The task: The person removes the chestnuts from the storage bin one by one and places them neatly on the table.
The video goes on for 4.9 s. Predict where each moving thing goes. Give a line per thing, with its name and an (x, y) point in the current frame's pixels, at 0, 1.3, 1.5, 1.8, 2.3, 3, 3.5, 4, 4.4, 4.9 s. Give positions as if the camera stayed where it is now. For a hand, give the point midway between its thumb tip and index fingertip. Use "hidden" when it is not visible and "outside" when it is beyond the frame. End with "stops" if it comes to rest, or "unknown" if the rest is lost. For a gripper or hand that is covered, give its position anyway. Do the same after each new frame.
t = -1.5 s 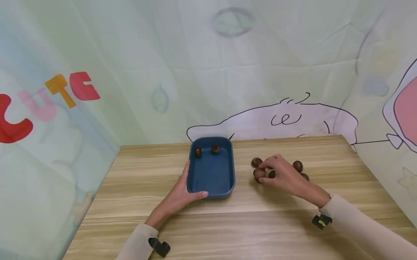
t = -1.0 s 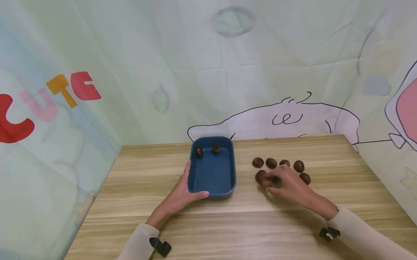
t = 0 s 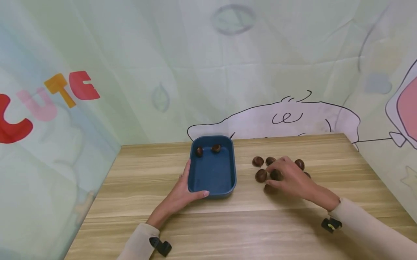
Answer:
brown chestnut: (199, 152) (199, 152) (199, 152) (199, 152) (199, 152) (199, 151) (201, 155) (211, 157) (221, 160) (240, 160)
right hand: (258, 176) (217, 152) (212, 150) (205, 149) (195, 150) (191, 154) (191, 157) (200, 159) (211, 161) (230, 162)

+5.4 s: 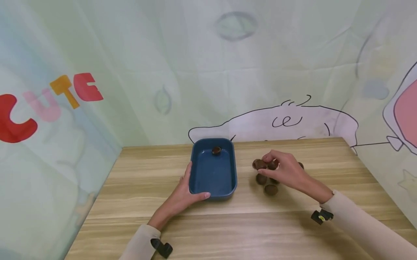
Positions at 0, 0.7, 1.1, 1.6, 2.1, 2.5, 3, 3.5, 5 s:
brown chestnut: (261, 165) (286, 181) (285, 189) stops
right hand: (252, 166) (274, 179) (274, 188) (274, 189) (266, 171) (254, 161) (236, 153) (219, 152) (204, 152)

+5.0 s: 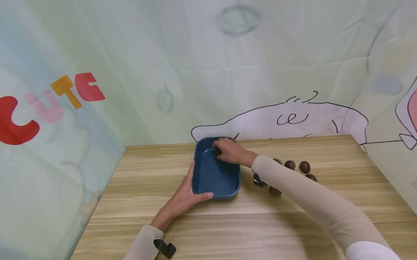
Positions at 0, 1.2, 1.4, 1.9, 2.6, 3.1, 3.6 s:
brown chestnut: (218, 152) (227, 156) (234, 156) (252, 160) (283, 169) (301, 178) (303, 186)
right hand: (207, 152) (217, 158) (223, 157) (241, 160) (272, 169) (290, 177) (293, 187)

